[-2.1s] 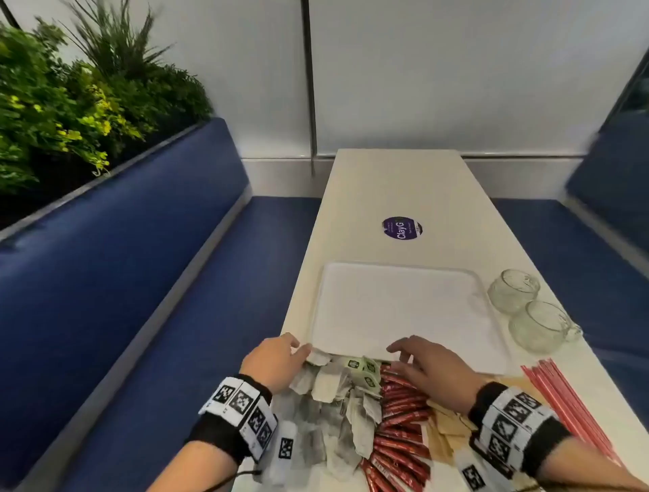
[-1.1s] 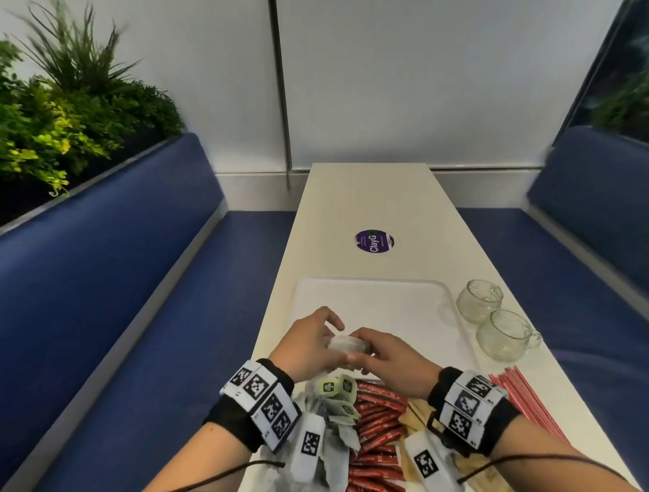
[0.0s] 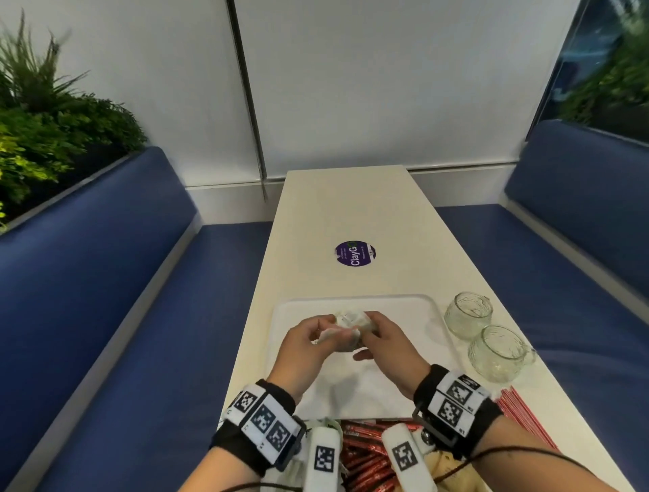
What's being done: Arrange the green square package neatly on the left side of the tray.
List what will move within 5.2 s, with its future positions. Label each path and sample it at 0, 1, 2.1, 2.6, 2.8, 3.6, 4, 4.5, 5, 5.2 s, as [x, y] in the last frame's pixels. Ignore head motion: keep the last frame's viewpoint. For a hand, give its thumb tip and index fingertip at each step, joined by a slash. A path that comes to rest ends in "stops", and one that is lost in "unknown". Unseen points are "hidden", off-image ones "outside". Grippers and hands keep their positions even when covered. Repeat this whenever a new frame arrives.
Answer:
green-tagged tea bag: hidden [341, 318] [313, 309] [289, 302] stops
green-tagged tea bag: hidden hidden hidden hidden hidden [319, 304] [320, 306] [313, 308] [301, 299] [302, 298]
green-tagged tea bag: [348, 329] [325, 324] [293, 301] [255, 306] [257, 305] [296, 301] [303, 296] [279, 309] [275, 309] [288, 307]
left hand: [350, 333]/[341, 338] [344, 327]/[357, 327] [307, 307]/[314, 308] [273, 306]/[276, 307] [275, 301]/[283, 307] [305, 300]/[312, 312] [309, 302]/[316, 312] [285, 313]/[291, 318] [287, 304]/[292, 306] [296, 302]/[307, 309]
right hand: [357, 328]/[350, 322] [352, 317]/[356, 306] [321, 298]/[321, 299] [297, 292]/[296, 296] [294, 292]/[295, 295] [326, 294]/[333, 296] [327, 294]/[330, 294] [321, 301]/[317, 304] [303, 290]/[308, 288] [301, 283]/[299, 285]

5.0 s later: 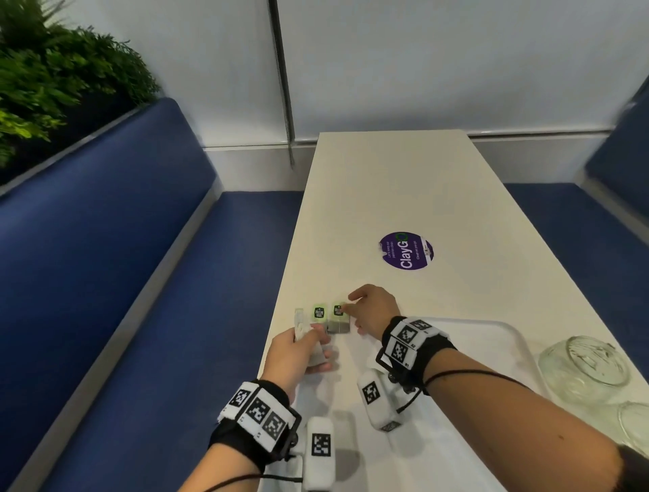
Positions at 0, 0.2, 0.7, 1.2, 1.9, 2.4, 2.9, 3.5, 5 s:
green-tagged tea bag: hidden hidden [370, 339] [375, 357] [365, 325] [361, 319] stops
green-tagged tea bag: [306, 335] [323, 338] [333, 361] [352, 347] [308, 337] [325, 354] [318, 347] [340, 354] [320, 331]
left hand: [321, 329]/[328, 330] [335, 331]/[349, 340] [346, 369]/[350, 382] [361, 349]/[366, 366] [320, 343]/[327, 346] [324, 352]/[338, 351] [332, 355]/[340, 358] [349, 363]/[361, 377] [318, 343]/[318, 323]
right hand: [342, 305]/[348, 303] [343, 303]/[340, 304] [378, 327]/[384, 335] [383, 335]/[391, 338] [379, 316]/[376, 322] [369, 311]/[377, 307] [364, 341]/[379, 348] [373, 343]/[374, 337] [334, 324]/[335, 323]

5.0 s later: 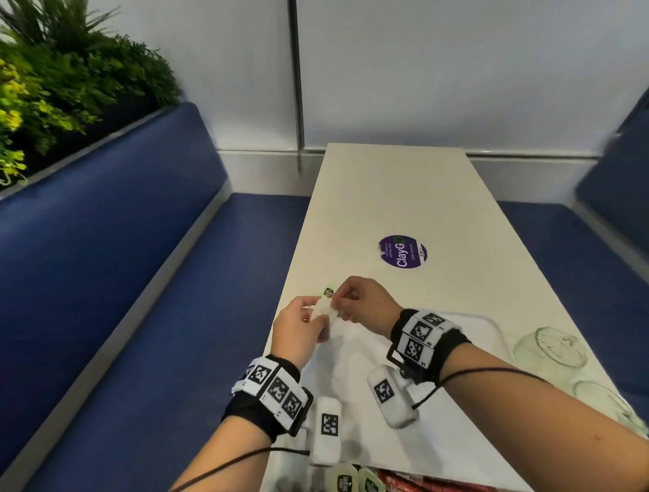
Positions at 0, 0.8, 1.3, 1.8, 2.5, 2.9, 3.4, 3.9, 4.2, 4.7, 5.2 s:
green-tagged tea bag: [323, 309] [345, 331] [337, 308] stops
green-tagged tea bag: hidden hidden hidden hidden hidden hidden [336, 468] [374, 469] [378, 469] [371, 443] [382, 429]
left hand: [321, 319]/[322, 303] [344, 334]/[341, 328] [320, 320]/[305, 299] [321, 317]/[311, 296] [326, 359]/[325, 336] outside/[333, 488] [344, 486]/[344, 457] outside/[364, 473] outside/[393, 465] [384, 438]/[389, 420] [405, 408]/[410, 416]
right hand: [336, 304]/[337, 302] [355, 323]/[358, 328] [349, 296]/[351, 304] [368, 310]/[373, 303] [368, 363]/[371, 361] [372, 457]/[374, 455] outside/[369, 456] [380, 478]/[387, 470] [387, 457]/[389, 446] [396, 458]/[393, 440] [408, 419]/[399, 428]

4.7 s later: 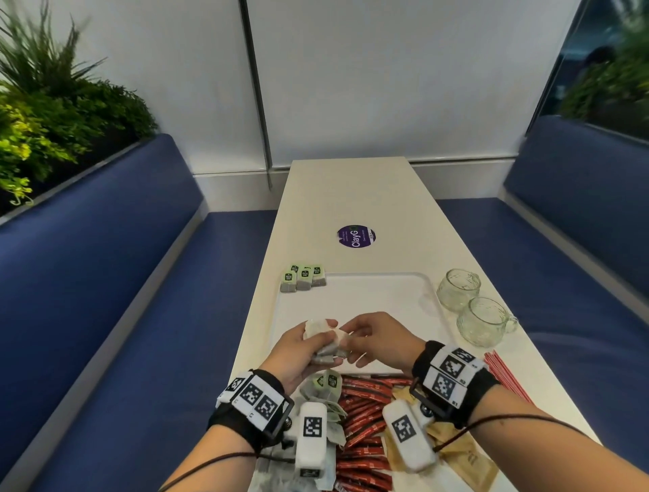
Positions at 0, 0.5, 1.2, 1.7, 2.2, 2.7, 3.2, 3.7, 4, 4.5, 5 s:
green-tagged tea bag: hidden hidden [331, 309] [317, 280] [317, 275] [317, 269] [317, 269] hidden hidden hidden hidden
green-tagged tea bag: hidden hidden hidden hidden hidden hidden [326, 293] [302, 296] [289, 287] [289, 281] [288, 274]
green-tagged tea bag: [324, 340] [331, 331] [296, 306] [289, 292] [301, 280] [313, 282] [299, 283] [273, 296] [266, 293] [291, 286] [314, 281]
left hand: [333, 335]/[337, 326] [346, 315]/[352, 323] [304, 292]/[309, 298] [292, 290]/[299, 290] [309, 283]/[308, 280] [328, 283]/[331, 280] [310, 277]/[317, 281] [272, 297]/[278, 291] [266, 294]/[269, 284] [297, 289]/[303, 277] [331, 290]/[319, 267]
right hand: [341, 343]/[340, 337] [347, 319]/[342, 327] [335, 303]/[337, 306] [322, 274]/[324, 274] [303, 271]/[305, 273] [322, 275]/[332, 277] [325, 281]/[328, 285] [306, 286]/[303, 286] [294, 275]/[289, 275] [285, 277]/[286, 275] [321, 282]/[318, 276]

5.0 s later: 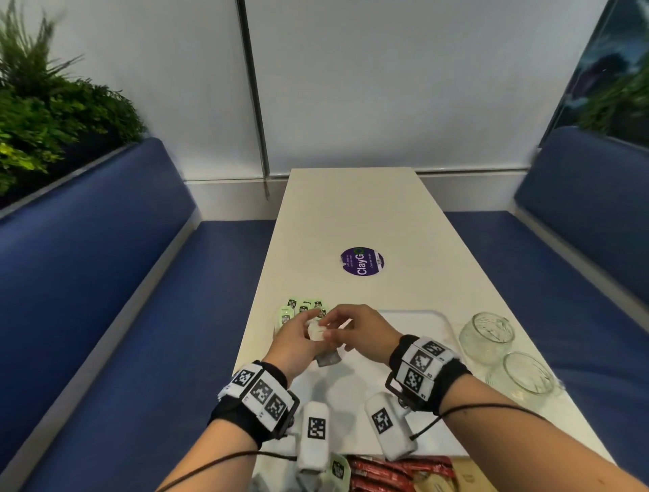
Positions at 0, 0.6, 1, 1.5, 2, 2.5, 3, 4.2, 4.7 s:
green-tagged tea bag: [327, 350] [343, 333] [325, 344] [305, 332] [302, 323] stops
green-tagged tea bag: [316, 330] [306, 330] [306, 337] [271, 329] [278, 329] [318, 321] [327, 341] [319, 327] [320, 323]
left hand: [336, 343]/[322, 310] [327, 327]/[320, 323] [322, 335]/[324, 334] [271, 324]/[286, 322] [285, 327]/[281, 316] [321, 318]/[311, 310] [323, 339]/[322, 339] [291, 333]/[287, 315] [251, 421]/[258, 398]
right hand: [324, 334]/[321, 325] [349, 321]/[349, 326] [332, 329]/[332, 326] [313, 314]/[317, 322] [299, 305]/[303, 306] [327, 310]/[336, 319] [332, 337]/[340, 338] [320, 321]/[335, 316] [328, 405]/[335, 400]

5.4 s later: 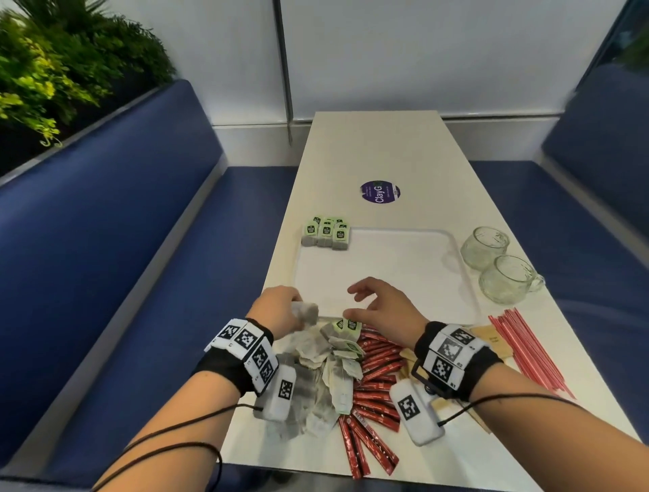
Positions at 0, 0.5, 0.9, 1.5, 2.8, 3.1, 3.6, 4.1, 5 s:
bunch of tea bags: [305, 311] [364, 309] [372, 304] [358, 292] [345, 235] [300, 239] [286, 239] [300, 234] [349, 240]
green-tagged tea bag: hidden hidden hidden hidden [362, 244] [343, 257] [308, 240] [308, 237] [308, 232]
left hand: [302, 326]/[298, 313] [338, 331]/[332, 305] [324, 348]/[308, 343] [346, 285]/[345, 267] [359, 245]/[361, 247] [314, 238]/[314, 242] [291, 245]/[299, 245] [306, 232]/[313, 236] [347, 236]/[345, 250]
right hand: [343, 310]/[348, 290] [360, 312]/[361, 316] [366, 306]/[371, 311] [354, 296]/[354, 299] [366, 235]/[364, 237] [348, 251]/[347, 252] [314, 233]/[318, 239] [314, 213]/[313, 216] [363, 225]/[360, 230]

